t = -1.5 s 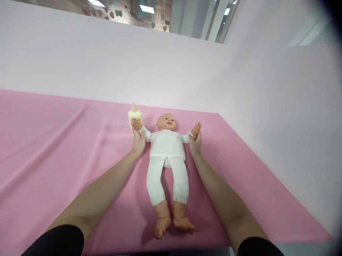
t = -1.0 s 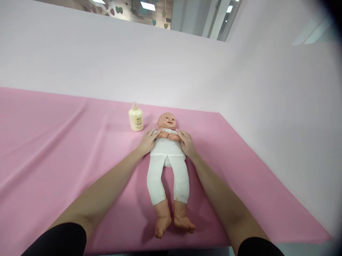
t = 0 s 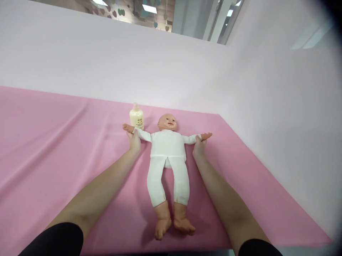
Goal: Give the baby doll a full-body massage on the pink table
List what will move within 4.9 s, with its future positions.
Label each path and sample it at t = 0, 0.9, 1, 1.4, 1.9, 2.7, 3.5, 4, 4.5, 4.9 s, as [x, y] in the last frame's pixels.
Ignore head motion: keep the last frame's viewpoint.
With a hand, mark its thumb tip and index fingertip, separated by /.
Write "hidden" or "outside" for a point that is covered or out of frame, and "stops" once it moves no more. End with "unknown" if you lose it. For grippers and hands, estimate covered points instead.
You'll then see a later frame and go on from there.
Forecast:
left hand: [136, 129]/[129, 125] [151, 132]/[151, 124] [143, 128]/[139, 121] [134, 128]/[129, 124] [157, 136]/[157, 127] [134, 128]/[133, 128] [158, 138]/[160, 131] [137, 128]/[134, 127] [147, 130]/[144, 123] [158, 138]/[158, 130]
right hand: [198, 136]/[208, 133] [185, 137]/[189, 128] [192, 135]/[199, 126] [200, 135]/[207, 132] [182, 139]/[180, 130] [200, 137]/[206, 133] [183, 143]/[179, 132] [196, 135]/[204, 128] [189, 136]/[194, 125] [183, 140]/[178, 131]

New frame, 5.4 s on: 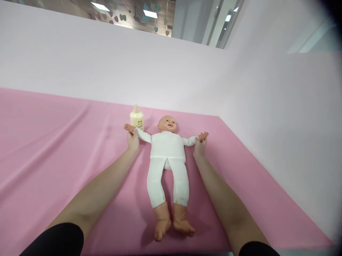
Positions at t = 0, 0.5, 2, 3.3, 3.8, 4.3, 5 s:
left hand: [136, 129]/[135, 130] [153, 135]/[152, 126] [156, 139]/[159, 132] [155, 139]/[157, 130] [143, 132]/[140, 128] [144, 132]/[140, 127] [153, 135]/[149, 125]
right hand: [197, 138]/[205, 132] [185, 138]/[189, 128] [180, 142]/[177, 133] [183, 142]/[177, 133] [193, 136]/[201, 128] [192, 137]/[200, 128] [184, 138]/[188, 129]

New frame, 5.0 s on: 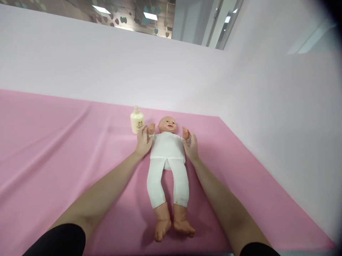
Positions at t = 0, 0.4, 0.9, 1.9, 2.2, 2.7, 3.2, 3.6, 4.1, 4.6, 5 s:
left hand: [153, 136]/[150, 126] [136, 130]/[135, 131] [155, 137]/[154, 127] [139, 130]/[135, 126] [155, 137]/[155, 129] [150, 133]/[147, 125] [138, 131]/[134, 126] [157, 139]/[157, 131] [145, 131]/[141, 125] [140, 130]/[136, 126] [157, 140]/[157, 132]
right hand: [185, 139]/[188, 130] [197, 137]/[204, 132] [182, 141]/[182, 132] [196, 137]/[203, 130] [182, 141]/[184, 131] [186, 138]/[192, 129] [196, 137]/[203, 131] [181, 142]/[180, 133] [188, 138]/[194, 128] [195, 137]/[202, 129] [181, 143]/[180, 133]

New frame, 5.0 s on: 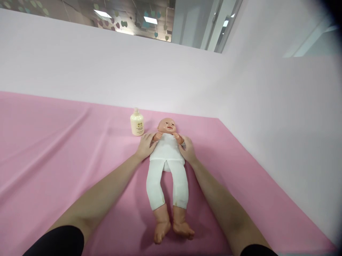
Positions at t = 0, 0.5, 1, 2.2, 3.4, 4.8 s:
left hand: [157, 141]/[157, 133] [140, 132]/[137, 128] [144, 132]/[141, 127] [136, 132]/[134, 131] stops
right hand: [180, 144]/[179, 135] [194, 139]/[201, 131] [191, 139]/[196, 130] [198, 140]/[203, 133] stops

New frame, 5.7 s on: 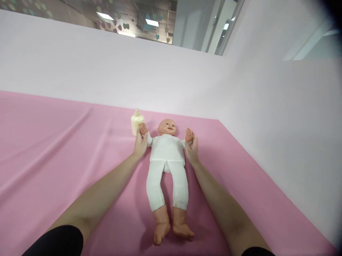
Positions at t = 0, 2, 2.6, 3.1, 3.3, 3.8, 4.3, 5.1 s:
right hand: [186, 141]/[192, 131] [188, 140]/[196, 133] [187, 142]/[188, 134] [185, 142]/[185, 136] [185, 143]/[187, 135] [181, 144]/[188, 135] [185, 142]/[191, 132] [184, 142]/[195, 133]

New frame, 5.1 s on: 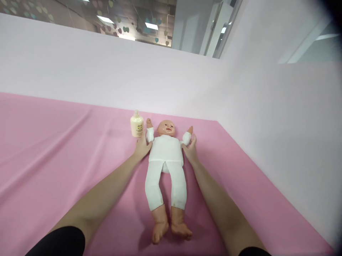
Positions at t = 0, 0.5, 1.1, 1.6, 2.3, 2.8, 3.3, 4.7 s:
left hand: [152, 141]/[147, 129] [159, 150]/[158, 144] [151, 141]/[151, 130] [151, 141]/[150, 135] [158, 147]/[156, 143] [156, 140]/[153, 131] [152, 138]/[151, 129] [152, 135]/[151, 130]
right hand: [183, 143]/[193, 134] [180, 147]/[181, 141] [185, 143]/[187, 133] [183, 143]/[183, 138] [179, 147]/[182, 140] [180, 143]/[187, 133] [182, 137]/[182, 132] [181, 136]/[181, 128]

